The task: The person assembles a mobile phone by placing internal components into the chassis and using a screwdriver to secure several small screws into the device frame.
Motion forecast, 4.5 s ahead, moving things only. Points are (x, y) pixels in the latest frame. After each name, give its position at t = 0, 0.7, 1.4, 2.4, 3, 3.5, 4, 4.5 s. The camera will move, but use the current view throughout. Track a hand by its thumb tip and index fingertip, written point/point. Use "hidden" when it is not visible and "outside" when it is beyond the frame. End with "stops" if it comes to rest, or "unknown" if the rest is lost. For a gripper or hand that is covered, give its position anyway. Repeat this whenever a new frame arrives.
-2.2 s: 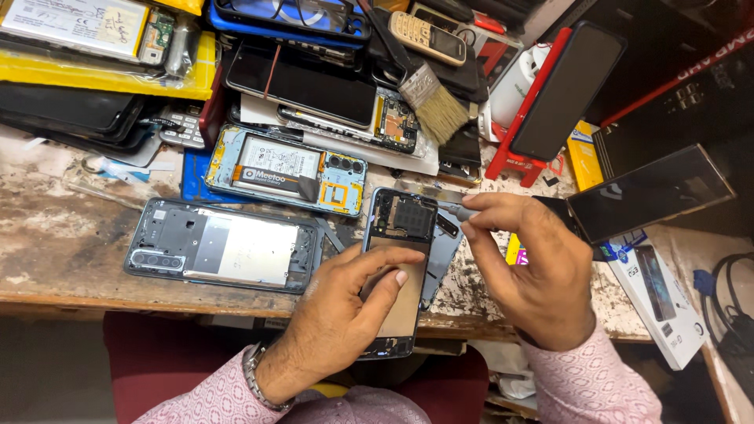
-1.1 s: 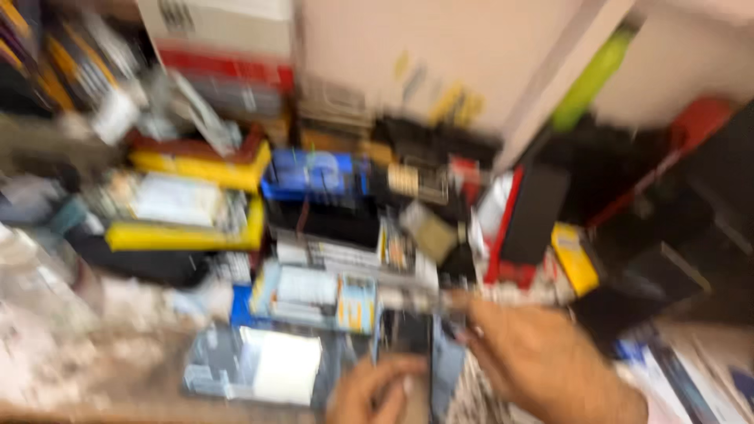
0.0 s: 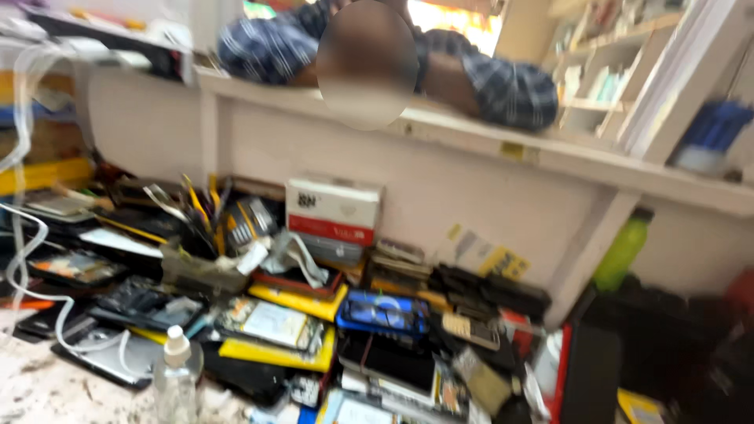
open smartphone chassis: hidden (389, 277) (374, 255) (378, 259) (373, 256) (378, 254) (380, 253) (377, 261)
silver precision screwdriver: hidden (439, 199) (478, 237) (478, 247) (467, 272) (468, 270) (475, 271) (431, 203)
left hand: (411, 373)/(420, 356) (394, 278)/(408, 260) (383, 256)/(392, 236) (394, 262)/(402, 248) (395, 268)/(402, 246) (392, 257)/(396, 248) (390, 256)/(396, 248) (390, 270)/(394, 267)
right hand: (447, 406)/(465, 399) (430, 211)/(438, 182) (468, 241)/(478, 229) (464, 250)/(476, 239) (464, 275)/(475, 258) (461, 275)/(474, 258) (469, 277)/(484, 258) (435, 216)/(440, 199)

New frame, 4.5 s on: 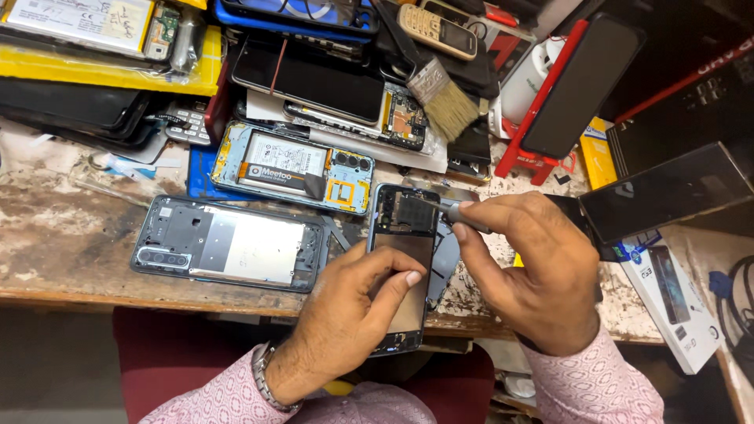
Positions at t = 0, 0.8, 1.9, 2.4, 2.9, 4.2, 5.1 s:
silver precision screwdriver: (459, 213) (450, 211) (444, 210) (442, 209) (443, 208) (451, 205) (441, 196)
right hand: (462, 226)/(469, 209) (455, 227)/(457, 207) (455, 228)/(448, 211) (458, 229)/(446, 211) (460, 227)/(448, 209) (449, 223)/(463, 191) (449, 217)/(478, 196)

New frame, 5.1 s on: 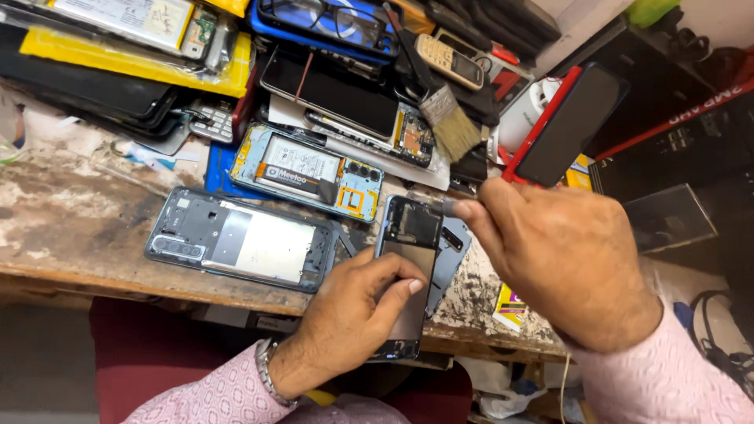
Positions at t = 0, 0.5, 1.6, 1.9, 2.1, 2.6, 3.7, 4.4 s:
open smartphone chassis: (404, 276) (402, 279) (401, 278) (402, 276) (400, 278) (401, 277) (404, 273) (372, 239)
silver precision screwdriver: (451, 207) (456, 212) (459, 208) (465, 207) (528, 239) (506, 310) (477, 305) (504, 324)
left hand: (413, 285)/(415, 282) (412, 285)/(415, 284) (411, 287)/(415, 285) (410, 285)/(415, 281) (411, 284)/(415, 280) (415, 284)/(413, 278) (412, 273)/(414, 272) (377, 262)/(381, 214)
right hand: (458, 227)/(485, 209) (456, 227)/(476, 207) (446, 221)/(459, 198) (460, 216)/(471, 193) (521, 247)/(530, 223) (504, 318)/(514, 298) (474, 311)/(487, 294) (503, 324)/(519, 311)

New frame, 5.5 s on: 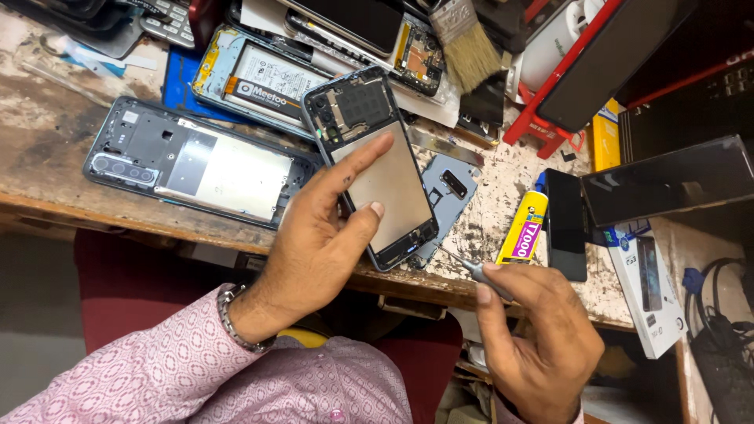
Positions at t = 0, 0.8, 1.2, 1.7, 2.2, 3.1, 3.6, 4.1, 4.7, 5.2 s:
open smartphone chassis: (370, 170) (370, 171) (371, 169) (372, 171) (374, 171) (380, 172) (388, 171) (392, 176) (361, 167) (358, 160)
silver precision screwdriver: (487, 278) (493, 278) (467, 288) (463, 285) (452, 281) (456, 279) (458, 279) (463, 290) hidden hidden
left hand: (376, 214)/(387, 142) (375, 212)/(383, 141) (373, 215)/(382, 141) (377, 213)/(384, 139) (380, 212)/(392, 140) (384, 217)/(397, 145) (390, 217)/(404, 146) (391, 218)/(406, 147) (367, 208)/(361, 132) (364, 207)/(355, 129)
right hand: (483, 283)/(497, 271) (492, 285)/(508, 274) (466, 296)/(477, 284) (464, 296)/(475, 284) (450, 294)/(460, 279) (464, 301)/(479, 272) (459, 309)/(478, 276) (456, 306)/(477, 278) (518, 222)/(521, 203) (445, 212)/(459, 189)

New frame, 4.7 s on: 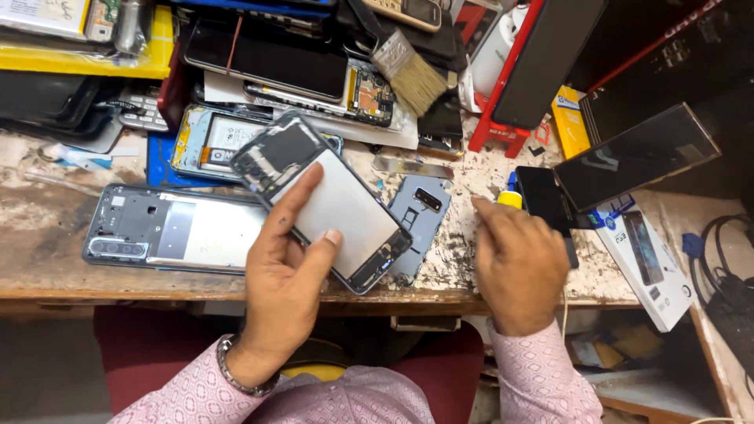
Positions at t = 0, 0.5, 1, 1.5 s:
small black SIM tray: (409, 219) (409, 219) (417, 210) (424, 202)
right hand: (482, 223)/(480, 205) (415, 227)/(424, 203) (408, 188)/(413, 171) (430, 218)/(442, 202)

